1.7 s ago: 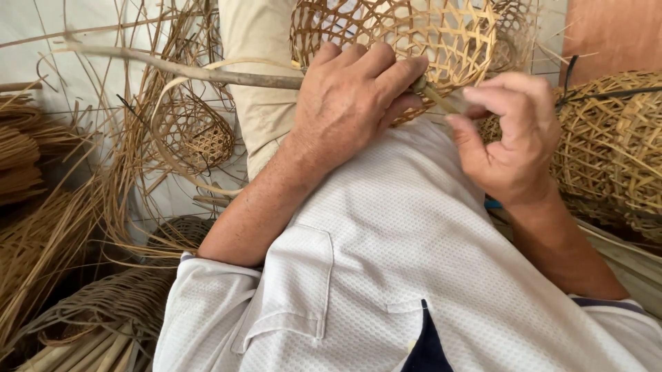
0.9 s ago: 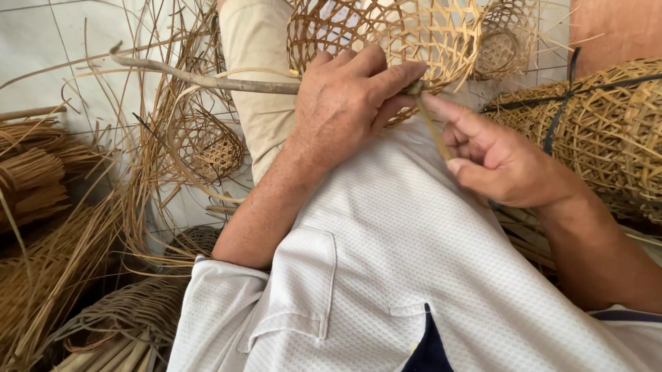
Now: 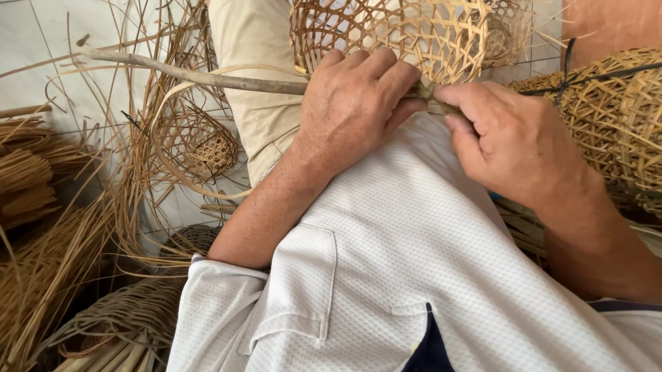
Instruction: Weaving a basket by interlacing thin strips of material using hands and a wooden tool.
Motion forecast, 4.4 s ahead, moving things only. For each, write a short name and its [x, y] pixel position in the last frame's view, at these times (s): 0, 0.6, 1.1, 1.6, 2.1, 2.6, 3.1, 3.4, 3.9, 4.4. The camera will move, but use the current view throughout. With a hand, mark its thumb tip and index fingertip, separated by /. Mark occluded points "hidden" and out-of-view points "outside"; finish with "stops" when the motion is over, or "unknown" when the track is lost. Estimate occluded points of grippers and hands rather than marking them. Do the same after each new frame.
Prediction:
long grey-brown rattan rod: [259, 86] [254, 79] [257, 84] [256, 81] [258, 76] [261, 77] [257, 80] [254, 72] [256, 73] [252, 81]
thin yellowish binding strip: [447, 111] [449, 109] [444, 118] [447, 111] [450, 104] [446, 111] [460, 109] [468, 136] [436, 150] [446, 135]
left hand: [422, 103]/[407, 75] [426, 104]/[430, 56] [419, 104]/[425, 70] [423, 100]/[422, 70] [410, 89]/[407, 61] [413, 92]/[402, 62] [414, 96]/[406, 62] [408, 101]/[404, 62] [397, 100]/[378, 69] [392, 92]/[376, 75]
right hand: [454, 117]/[443, 93] [471, 136]/[432, 102] [446, 129]/[442, 98] [456, 128]/[431, 87] [461, 127]/[447, 87] [437, 123]/[436, 87] [492, 134]/[463, 101] [472, 76]/[433, 68] [425, 94]/[410, 72] [459, 69]/[455, 54]

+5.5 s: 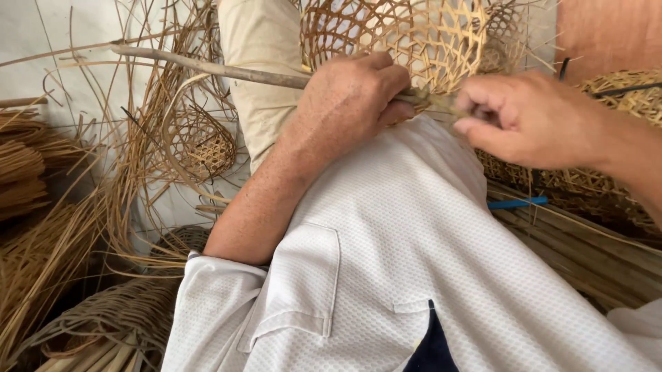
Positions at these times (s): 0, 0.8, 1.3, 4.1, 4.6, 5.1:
long grey-brown rattan rod: [267, 77] [266, 79] [282, 82] [272, 90] [269, 92] [262, 93]
thin yellowish binding strip: [450, 105] [432, 93] [507, 105] [476, 79] [430, 83] [430, 83]
left hand: [408, 106]/[397, 90] [414, 112]/[405, 87] [420, 118]/[407, 101] [416, 98]/[397, 88] [418, 101]/[404, 85] [412, 98]/[393, 86]
right hand: [471, 123]/[484, 127] [443, 96]/[447, 87] [449, 111]/[449, 101] unknown

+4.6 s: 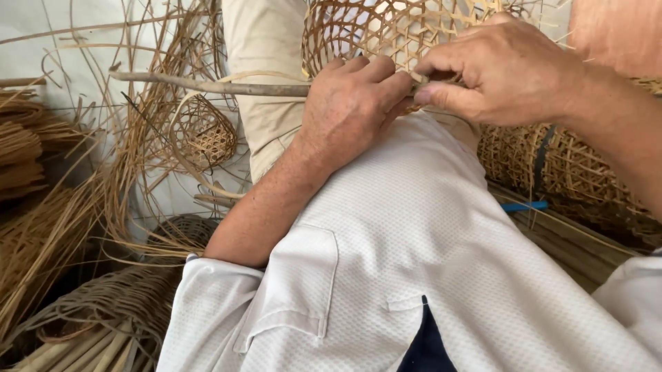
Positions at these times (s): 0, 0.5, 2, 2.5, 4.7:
open-weave bamboo basket: [398, 36] [393, 34] [389, 38] [385, 31] [384, 28]
long grey-brown rattan rod: [267, 90] [260, 91] [276, 78] [268, 69] [267, 86]
thin yellowish binding strip: [429, 85] [428, 84] [428, 76] [430, 67] hidden
left hand: [416, 102]/[402, 86] [410, 99]/[392, 86] [414, 91]/[403, 85] [413, 85]/[397, 70] [403, 78]/[397, 45]
right hand: [426, 91]/[430, 81] [448, 77]/[458, 67] [451, 68]/[442, 91] [460, 65]/[445, 90] unknown

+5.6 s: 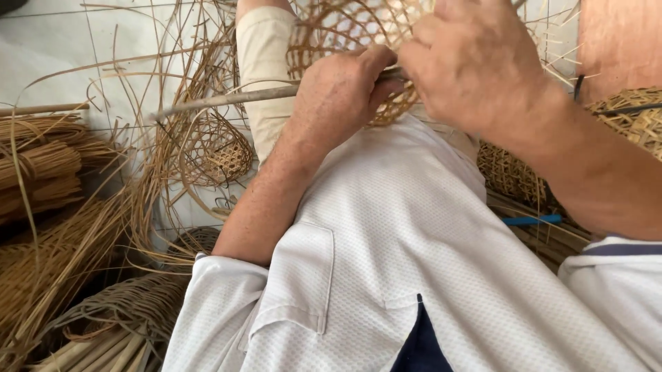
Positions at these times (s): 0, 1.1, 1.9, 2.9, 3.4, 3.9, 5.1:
open-weave bamboo basket: [372, 33] [375, 38] [375, 36] [361, 46] stops
long grey-brown rattan rod: [269, 93] [266, 93] [266, 69] [257, 85] [261, 94] [253, 93] [255, 98]
thin yellowish binding strip: hidden [405, 71] [420, 66] [434, 103] [433, 99] [402, 83] [413, 78]
left hand: [398, 90]/[386, 73] [393, 92]/[385, 76] [387, 85]/[375, 75] [371, 89]/[361, 81] [373, 89]/[362, 81] [382, 97]/[367, 93] [376, 100]/[384, 70]
right hand: [410, 56]/[424, 66] [413, 73]/[408, 69] [399, 85]/[405, 71] [405, 79]/[397, 37] [401, 107]/[419, 60] [400, 97]/[405, 94] [419, 75]/[423, 62]

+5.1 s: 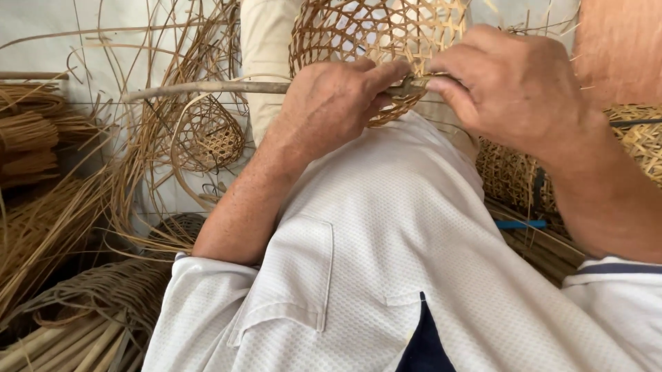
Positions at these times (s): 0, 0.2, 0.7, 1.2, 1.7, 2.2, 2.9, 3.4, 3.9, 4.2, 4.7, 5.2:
long grey-brown rattan rod: [265, 88] [270, 90] [260, 86] [262, 83] [267, 85] [265, 80] [269, 77] [270, 74] [263, 83] [257, 79] [265, 80] [266, 81]
thin yellowish binding strip: [426, 81] [415, 80] [422, 82] [429, 86] [437, 89] [452, 31] [486, 69] [496, 54] [461, 37] [461, 34] [438, 32] [418, 28]
left hand: [387, 100]/[399, 70] [391, 99]/[378, 86] [403, 106]/[386, 95] [388, 113]/[386, 97] [383, 101]/[375, 91] [381, 96]/[376, 87] [387, 89]/[380, 82] [389, 88]/[389, 77] [396, 90]/[408, 48] [398, 94]/[401, 65] [391, 105]/[401, 78] [396, 107]/[389, 99]
right hand: [432, 78]/[438, 65] [427, 79]/[431, 71] [408, 107]/[434, 99] [410, 115]/[427, 103] [435, 88]/[434, 71] [410, 95]/[421, 97] [412, 88]/[423, 77] [416, 79]/[417, 71] [421, 79]/[432, 86] [425, 95]/[428, 88] [414, 57]/[451, 79] [413, 50]/[452, 72]

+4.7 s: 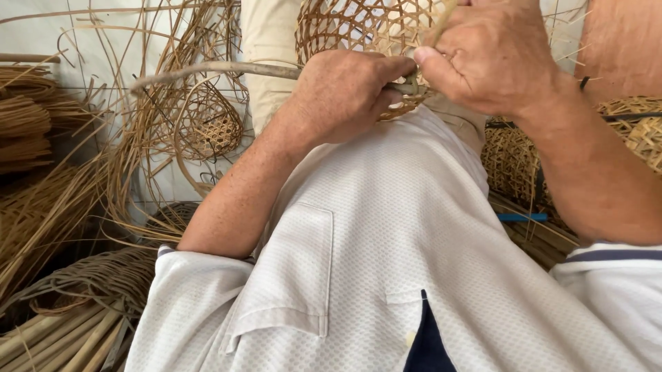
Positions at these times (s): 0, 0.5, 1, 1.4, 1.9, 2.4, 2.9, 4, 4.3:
open-weave bamboo basket: [381, 33] [381, 34] [382, 27] [386, 27] [386, 32] [373, 43] [369, 41] [388, 46] [387, 44]
long grey-brown rattan rod: [265, 69] [265, 70] [266, 71] [260, 74] [254, 75] [236, 67] [204, 42] [200, 5] [203, 67]
thin yellowish binding strip: [443, 23] [423, 18] [459, 5] outside outside hidden hidden hidden hidden
left hand: [393, 98]/[404, 70] [398, 100]/[391, 91] [396, 92]/[384, 83] [393, 93]/[381, 86] [395, 88]/[381, 81] [402, 84]/[388, 70] [340, 77]/[344, 36] [339, 56]/[335, 42] [369, 94]/[335, 63]
right hand: [417, 49]/[454, 72] [417, 41]/[455, 65] [403, 98]/[405, 62] [409, 95]/[420, 86] [408, 94]/[407, 82] [415, 84]/[415, 72] [399, 76]/[403, 57] [410, 96]/[428, 101] [402, 100]/[423, 101]

